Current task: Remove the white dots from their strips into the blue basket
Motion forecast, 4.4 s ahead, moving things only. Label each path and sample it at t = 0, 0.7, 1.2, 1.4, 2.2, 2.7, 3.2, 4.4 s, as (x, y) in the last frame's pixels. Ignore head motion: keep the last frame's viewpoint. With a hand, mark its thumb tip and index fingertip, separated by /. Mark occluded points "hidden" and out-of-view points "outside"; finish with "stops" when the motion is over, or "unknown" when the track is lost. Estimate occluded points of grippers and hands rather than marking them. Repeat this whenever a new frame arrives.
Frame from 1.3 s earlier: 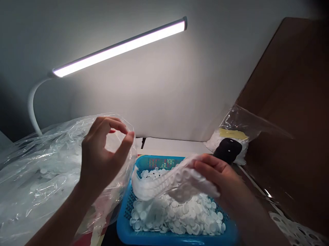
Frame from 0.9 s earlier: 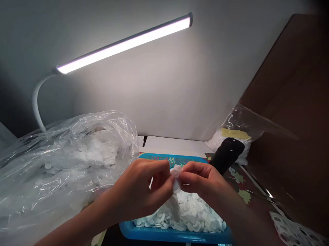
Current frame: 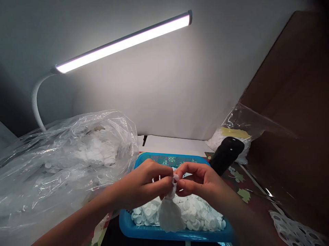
translucent strip of white dots: (170, 208) (164, 186) (165, 186) (171, 194) (175, 197) (175, 196) (174, 197) (168, 193)
left hand: (172, 180)/(166, 199) (157, 154)/(153, 168) (167, 162)/(159, 178) (182, 177)/(177, 187) (179, 181)/(177, 190) (178, 182)/(174, 187) (178, 185)/(173, 182) (175, 175)/(170, 176)
right hand: (178, 183)/(178, 183) (185, 164)/(190, 169) (189, 162)/(194, 166) (185, 168)/(188, 170) (182, 177)/(186, 176) (182, 176)/(184, 173) (182, 179)/(185, 171) (180, 166)/(189, 164)

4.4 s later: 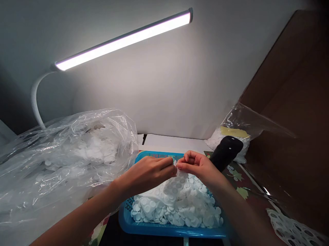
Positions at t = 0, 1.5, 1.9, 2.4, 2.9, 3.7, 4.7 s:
translucent strip of white dots: (167, 190) (168, 190) (169, 191) (172, 200) (173, 205) (174, 209) (174, 210)
left hand: (174, 173)/(169, 174) (173, 179)/(166, 186) (173, 179)/(171, 178) (176, 194)/(173, 195) (175, 199)/(173, 199) (168, 202)/(167, 205) (170, 204)/(169, 207)
right hand: (179, 164)/(188, 162) (183, 179)/(182, 179) (182, 184)/(184, 187) (182, 190)/(177, 198) (181, 196)/(178, 206) (181, 205)/(194, 212) (181, 205)/(192, 213)

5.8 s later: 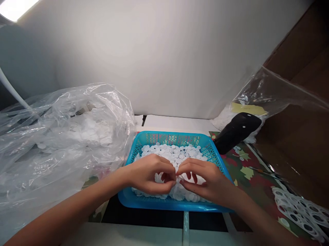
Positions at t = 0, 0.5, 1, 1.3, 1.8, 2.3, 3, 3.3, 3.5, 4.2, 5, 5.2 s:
translucent strip of white dots: (175, 188) (174, 188) (173, 186) (168, 181) (170, 179) (166, 173) (168, 175) (167, 175) (168, 176) (171, 177) stops
left hand: (172, 185)/(172, 189) (180, 185)/(180, 182) (178, 180)/(178, 183) (179, 171)/(176, 169) (178, 170)/(177, 171) (170, 155)/(166, 159) (175, 159)/(177, 165) (175, 165)/(173, 168) (175, 160)/(171, 163) (177, 159)/(172, 164) (177, 162)/(173, 166) (177, 166)/(174, 168)
right hand: (184, 182)/(179, 181) (186, 182)/(185, 184) (184, 181)/(183, 183) (183, 184)/(181, 174) (183, 172)/(183, 175) (190, 170)/(192, 175) (191, 162)/(193, 166) (188, 166)/(187, 168) (188, 172)/(192, 173) (187, 161)/(187, 168) (190, 155)/(188, 162) (189, 165)/(180, 163)

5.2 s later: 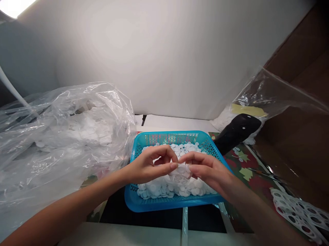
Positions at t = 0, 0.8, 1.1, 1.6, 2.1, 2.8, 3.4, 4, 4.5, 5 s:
translucent strip of white dots: (172, 178) (169, 178) (168, 175) (162, 170) (161, 169) (162, 169) (163, 172) stops
slim white craft knife: (185, 228) (185, 228) (185, 228) (185, 207) (223, 240) (227, 154) (213, 160) (203, 161) (208, 160) (203, 160)
left hand: (177, 166)/(173, 169) (176, 166)/(172, 172) (179, 161)/(175, 164) (174, 146)/(171, 151) (172, 145)/(170, 148) (172, 146)/(173, 148) (173, 150)/(176, 152) (169, 158)/(174, 153) (169, 155)/(172, 149) (169, 156)/(172, 153)
right hand: (188, 166)/(179, 163) (184, 171)/(184, 174) (190, 166)/(190, 160) (168, 231)/(177, 231) (214, 212)/(207, 216) (207, 157)/(204, 150) (199, 161)/(193, 157) (192, 164)/(188, 164) (197, 161)/(194, 162) (193, 163)/(187, 162)

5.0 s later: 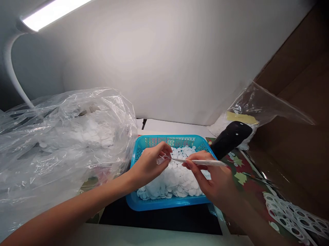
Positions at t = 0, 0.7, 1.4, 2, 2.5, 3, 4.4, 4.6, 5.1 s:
translucent strip of white dots: (164, 176) (170, 175) (164, 174) (163, 175) (166, 176) (174, 181) (175, 183) (175, 183) (176, 175)
slim white craft knife: (200, 162) (191, 162) (194, 148) (160, 226) (166, 222) stops
left hand: (169, 158)/(172, 155) (166, 160)/(170, 162) (170, 161)/(171, 153) (174, 159)/(173, 153) (177, 162)/(177, 155) (177, 170)/(173, 174) (175, 174)/(173, 179) (175, 175)/(173, 180) (171, 167)/(169, 172)
right hand: (191, 165)/(186, 164) (186, 165)/(181, 166) (197, 165)/(200, 175) (167, 226)/(170, 227) (182, 170)/(180, 173) (181, 167)/(180, 171) (181, 173)/(180, 178) (182, 175)/(181, 181) (187, 167)/(187, 172)

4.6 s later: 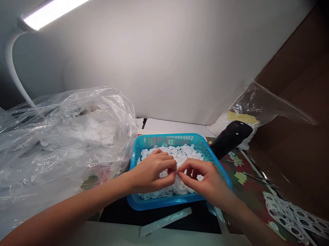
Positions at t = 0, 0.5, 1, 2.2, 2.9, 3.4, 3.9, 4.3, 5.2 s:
translucent strip of white dots: (175, 182) (175, 174) (170, 167) (173, 169) (167, 176) (166, 175) (166, 177) (164, 171) (164, 171)
left hand: (174, 174)/(173, 179) (171, 166)/(168, 171) (159, 146)/(158, 155) (179, 163)/(175, 166) (175, 156)/(177, 165) (174, 154)/(177, 164) (176, 161)/(176, 168) (166, 143)/(165, 149) (173, 148)/(171, 153)
right hand: (181, 174)/(180, 180) (187, 167)/(187, 171) (199, 151)/(200, 154) (193, 153)/(193, 149) (185, 167)/(174, 160) (185, 167)/(173, 163) (181, 168)/(176, 169) (178, 175)/(173, 178) (180, 165)/(177, 163)

